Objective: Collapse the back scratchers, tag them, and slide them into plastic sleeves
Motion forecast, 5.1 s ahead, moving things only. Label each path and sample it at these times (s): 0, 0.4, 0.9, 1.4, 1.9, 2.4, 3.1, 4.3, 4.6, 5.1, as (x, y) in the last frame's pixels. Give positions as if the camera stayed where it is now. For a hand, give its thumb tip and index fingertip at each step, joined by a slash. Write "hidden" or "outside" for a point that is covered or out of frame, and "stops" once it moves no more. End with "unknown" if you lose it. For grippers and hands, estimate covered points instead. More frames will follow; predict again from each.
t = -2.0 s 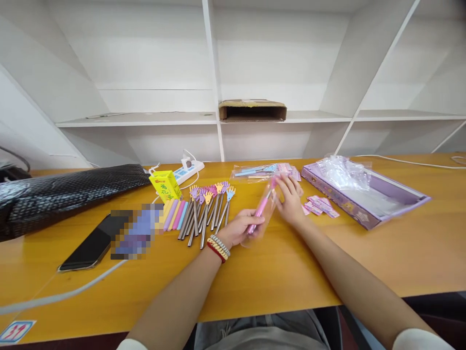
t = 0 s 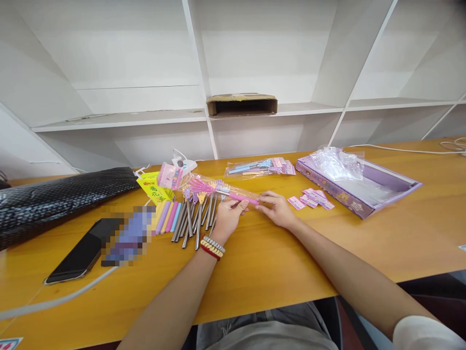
pink telescopic back scratcher: (224, 193) (231, 192) (241, 196) (256, 201) (268, 200) (287, 198) (264, 202) (262, 204) (263, 204) (281, 196)
clear sleeve with pink tag: (205, 188) (197, 184) (204, 181) (219, 177) (199, 174) (256, 209) (257, 216) stops
pink handle grip: (244, 199) (250, 195) (258, 207) (271, 206) (284, 203) (291, 217) (251, 210) (247, 216) stops
left hand: (248, 201)/(249, 202) (234, 192)/(236, 194) (236, 193)/(238, 196) (241, 197)/(238, 194) (223, 189)/(222, 191) (257, 214)/(253, 221) (256, 212)/(257, 209) (259, 210)/(261, 214) (260, 211)/(259, 213) (260, 212)/(258, 218)
right hand: (258, 207)/(254, 202) (263, 202)/(260, 197) (260, 212)/(255, 209) (270, 210)/(266, 210) (270, 204)/(269, 206) (284, 181)/(282, 193) (265, 200)/(266, 201) (265, 194)/(260, 203) (267, 193)/(262, 203) (300, 174)/(297, 185)

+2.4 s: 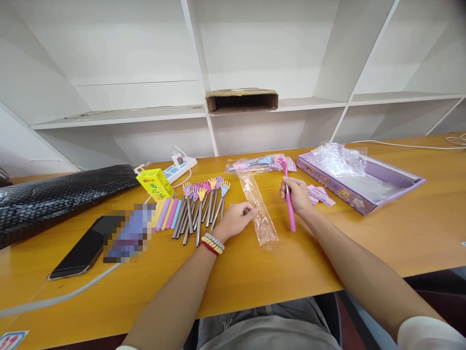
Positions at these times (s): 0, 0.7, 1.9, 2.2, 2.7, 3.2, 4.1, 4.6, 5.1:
pink telescopic back scratcher: (288, 194) (265, 199) (262, 201) (263, 201) (281, 193) (316, 187) (321, 169) (298, 181) (293, 185)
clear sleeve with pink tag: (256, 206) (259, 216) stops
pink handle grip: (291, 214) (252, 207) (248, 213) (248, 214) (249, 212) (240, 214) (208, 189) (195, 194) (227, 199)
left hand: (257, 211)/(253, 218) (256, 209)/(258, 206) (260, 207)/(262, 210) (260, 208)/(259, 210) (261, 209)/(258, 215) (257, 210)/(251, 217) (226, 189)/(218, 193) (201, 185)/(204, 195) (239, 190)/(229, 199)
right hand: (284, 177)/(283, 190) (266, 196)/(266, 198) (265, 191)/(260, 200) (267, 190)/(262, 200) (301, 170)/(298, 181) (379, 154)/(372, 169) outside/(464, 144) (426, 160)/(437, 160) (355, 166)/(354, 163)

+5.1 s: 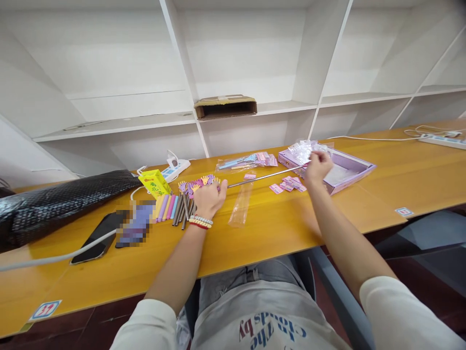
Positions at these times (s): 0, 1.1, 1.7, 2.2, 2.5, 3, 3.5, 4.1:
pink telescopic back scratcher: (267, 176) (242, 186) (239, 184) (245, 180) (255, 178) (257, 169) (266, 172) (269, 176)
pink handle grip: (215, 191) (232, 195) (231, 193) (232, 194) (234, 196) (236, 193) (241, 198) (241, 200)
left hand: (224, 183)/(217, 192) (239, 193)/(239, 192) (236, 191)/(235, 196) (239, 191)/(237, 195) (240, 194)/(237, 199) (243, 196)/(240, 190) (251, 205)/(242, 188) (251, 203)/(242, 191)
right hand: (311, 158)/(310, 155) (242, 176)/(239, 184) (237, 186)/(236, 186) (245, 176)/(247, 179) (266, 163)/(269, 170) (245, 172)/(243, 182) (250, 174)/(257, 187) (245, 185)/(256, 190)

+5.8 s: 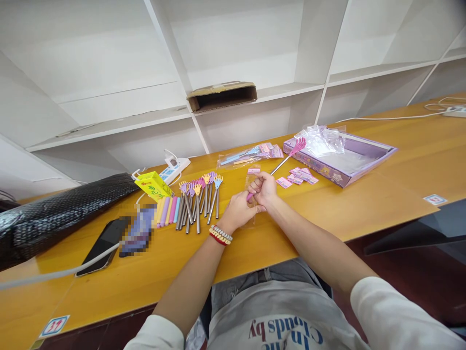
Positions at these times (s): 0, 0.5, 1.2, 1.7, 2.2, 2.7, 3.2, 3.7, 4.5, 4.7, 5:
pink telescopic back scratcher: (276, 170) (276, 169) (275, 170) (277, 167) (280, 167) (277, 169) (284, 166) (298, 164) (271, 170) (267, 171) (270, 183)
pink handle grip: (249, 197) (250, 197) (250, 198) (250, 196) (251, 195) (249, 197) (243, 204) (237, 202) (240, 212) (241, 214) (233, 211)
left hand: (264, 207)/(254, 201) (265, 207)/(254, 202) (261, 203)/(249, 197) (260, 200)/(248, 195) (263, 201)/(254, 192) (262, 201)/(251, 195) (266, 201)/(252, 200) (253, 199)/(241, 200) (258, 204)/(250, 208) (257, 206)/(251, 210) (248, 207)/(241, 213)
right hand: (256, 175)/(265, 182) (256, 175)/(266, 180) (252, 178)/(263, 182) (253, 176)/(266, 179) (258, 175)/(269, 179) (254, 174)/(265, 179) (269, 165)/(278, 173) (293, 159)/(297, 169) (279, 155)/(271, 167) (272, 158)/(266, 170) (302, 151)/(294, 156)

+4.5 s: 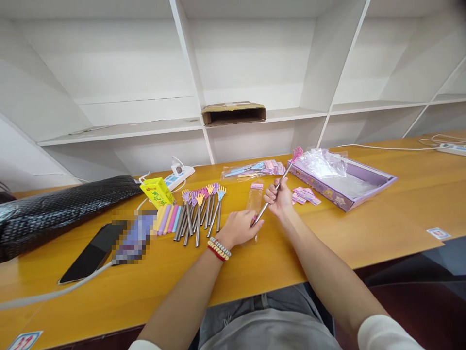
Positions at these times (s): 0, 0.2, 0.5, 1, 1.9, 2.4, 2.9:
pink telescopic back scratcher: (277, 188) (273, 188) (275, 200) (271, 200) (207, 203) (213, 198) (213, 203)
clear sleeve with pink tag: (253, 207) (253, 207) (253, 207) (253, 207) (253, 207) (254, 216) (253, 217)
pink handle grip: (242, 227) (244, 229) (236, 226) (228, 219) (189, 227) (192, 215) (166, 208)
left hand: (262, 221)/(253, 224) (260, 222)/(254, 227) (252, 223)/(245, 228) (238, 222)/(229, 223) (217, 211)/(212, 213) (205, 202)/(204, 202) (172, 206)/(169, 207)
right hand: (286, 174)/(277, 185) (279, 176)/(273, 187) (308, 172)/(300, 176) (313, 172)/(304, 181) unknown

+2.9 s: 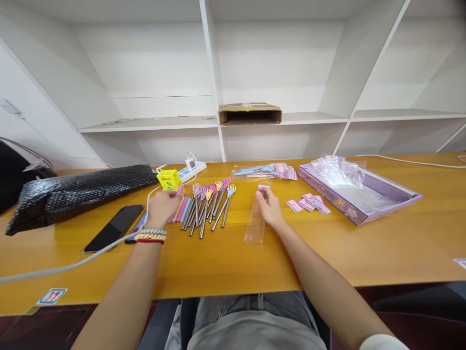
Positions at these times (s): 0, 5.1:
pink handle grip: (177, 197) (173, 213)

